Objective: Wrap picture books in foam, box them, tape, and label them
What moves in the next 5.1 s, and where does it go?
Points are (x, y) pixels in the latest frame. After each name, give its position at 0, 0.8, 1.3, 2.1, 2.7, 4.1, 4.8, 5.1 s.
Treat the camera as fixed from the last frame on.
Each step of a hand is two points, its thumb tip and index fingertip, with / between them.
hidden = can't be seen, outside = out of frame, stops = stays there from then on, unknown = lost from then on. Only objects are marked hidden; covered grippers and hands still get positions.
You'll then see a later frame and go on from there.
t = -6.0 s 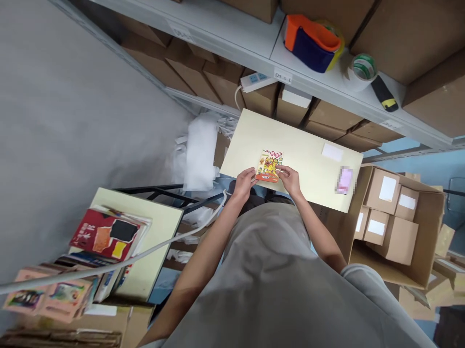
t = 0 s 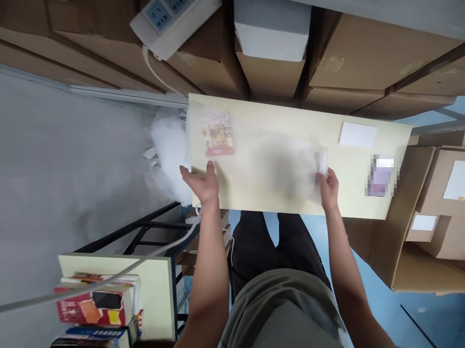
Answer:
small colorful picture book: (218, 133) (218, 133) (218, 133) (218, 133) (218, 133) (246, 162) (247, 167) (245, 168)
white foam sheet: (258, 150) (279, 152) (332, 168) (307, 171) (299, 170) (305, 172) (306, 171) (310, 172)
left hand: (210, 164)/(182, 162) (291, 180)/(289, 177) (312, 181)/(319, 172) (231, 162)/(218, 151) (220, 162)/(212, 157) (234, 176)/(228, 186) (217, 170)/(214, 172) (218, 171)/(219, 170)
right hand: (319, 173)/(319, 169) (307, 166)/(314, 158) (362, 175)/(356, 175) (402, 186)/(401, 184) (336, 173)/(352, 159) (255, 164)/(259, 156) (258, 170)/(259, 169) (253, 166)/(259, 161)

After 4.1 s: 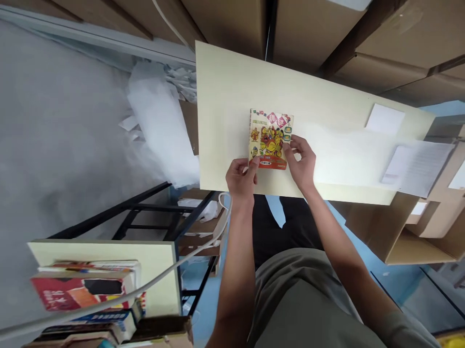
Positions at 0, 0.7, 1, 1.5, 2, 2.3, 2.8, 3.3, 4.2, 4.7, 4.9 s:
small colorful picture book: (270, 139) (262, 147) (261, 147) (269, 148) (277, 145) (277, 145) (277, 149) (297, 151) (290, 153) (310, 147) (310, 150)
white foam sheet: (338, 155) (334, 155) (340, 155) (357, 157) (353, 157) (353, 156) (354, 157) (368, 158) (347, 153) (345, 155) (343, 156)
left hand: (258, 154)/(247, 165) (230, 148)/(227, 149) (233, 148)/(234, 147) (262, 153)/(266, 152) (281, 155)/(283, 154) (285, 155)/(286, 154) (267, 153)/(260, 147) (298, 164)/(297, 154) (279, 156)/(276, 151) (314, 162)/(316, 154) (310, 156)/(305, 148)
right hand: (283, 143)/(283, 134) (275, 150)/(275, 150) (271, 146)/(276, 141) (278, 150)/(279, 141) (285, 161)/(287, 149) (289, 158)/(285, 147) (287, 159)/(284, 148) (292, 158)/(286, 151) (304, 157)/(297, 150) (328, 160)/(320, 156) (323, 164)/(317, 160)

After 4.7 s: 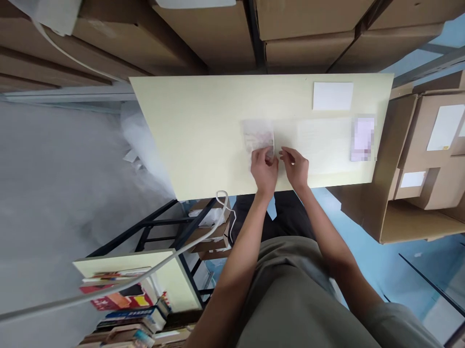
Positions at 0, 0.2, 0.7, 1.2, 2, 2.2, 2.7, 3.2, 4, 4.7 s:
small colorful picture book: (259, 143) (260, 146) (268, 152) (293, 146) (210, 148) (222, 142) (234, 147) (232, 138) (222, 133) (157, 116)
white foam sheet: (302, 142) (300, 144) (303, 148) (310, 148) (239, 139) (245, 137) (247, 141) (240, 136) (220, 131) (155, 119)
left hand: (272, 156)/(270, 148) (264, 152)/(257, 145) (262, 157)/(259, 151) (293, 157)/(296, 149) (216, 162)/(209, 158) (239, 152)/(232, 148) (225, 156)/(219, 152) (247, 148)/(239, 144) (217, 152)/(210, 140) (197, 161)/(192, 149)
right hand: (282, 152)/(276, 149) (282, 156)/(277, 153) (278, 156)/(272, 155) (303, 156)/(299, 154) (231, 159)/(224, 158) (244, 152)/(239, 154) (255, 152)/(250, 151) (254, 153)/(249, 152) (245, 143)/(243, 143) (212, 153)/(208, 149)

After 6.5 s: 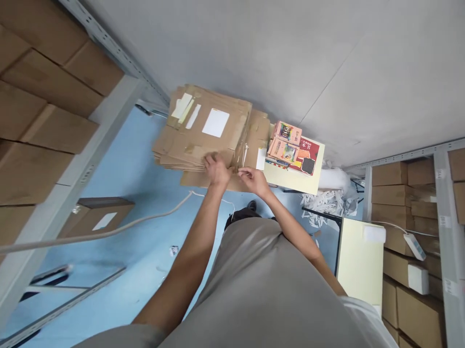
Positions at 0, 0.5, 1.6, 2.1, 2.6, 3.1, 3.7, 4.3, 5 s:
small brown cardboard box: (211, 126) (203, 113) (407, 291) (412, 309) (416, 310) (413, 302) (398, 291) (395, 289) (391, 290)
left hand: (233, 168)/(223, 153) (178, 137)/(179, 135) (380, 259)/(379, 245) (377, 265)/(372, 264) (377, 268)/(377, 268) (375, 281)/(377, 275) (373, 270)/(375, 263) (375, 267)/(373, 266) (375, 265)/(373, 266)
right hand: (239, 174)/(235, 172) (246, 165)/(244, 166) (371, 292)/(367, 292) (384, 316)/(377, 306) (389, 317)/(381, 313) (379, 296)/(377, 293) (377, 293)/(369, 289) (376, 291)/(373, 288) (376, 296)/(371, 294)

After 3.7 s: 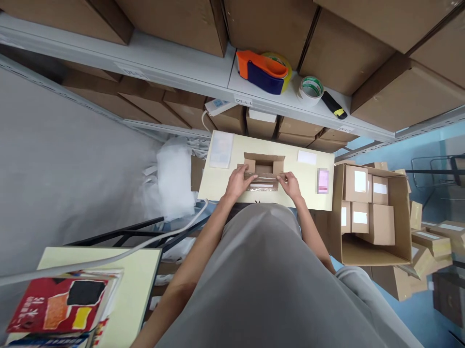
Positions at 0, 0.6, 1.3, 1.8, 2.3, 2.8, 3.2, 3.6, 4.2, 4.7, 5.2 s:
small brown cardboard box: (263, 172) (263, 172) (264, 177) (266, 182) (249, 197) stops
orange and blue tape dispenser: (264, 72) (264, 72) (264, 72) (264, 72) (260, 65) (258, 70) (259, 150) (258, 163) (254, 178) (256, 183) (267, 191)
left hand: (254, 175)/(249, 164) (251, 172)/(252, 170) (248, 174)/(251, 172) (253, 169)/(257, 168) (255, 112)/(260, 109) (237, 137)/(242, 135) (250, 176)/(251, 172) (252, 186)/(253, 182) (235, 171)/(239, 163) (242, 171)/(238, 173) (242, 179)/(240, 181)
right hand: (277, 176)/(278, 175) (278, 172)/(278, 170) (281, 174)/(282, 174) (282, 177)/(280, 177) (264, 85)/(267, 66) (259, 89)/(264, 75) (251, 171)/(252, 158) (252, 180)/(255, 173) (253, 197)/(261, 182) (257, 200)/(264, 186) (268, 200)/(274, 195)

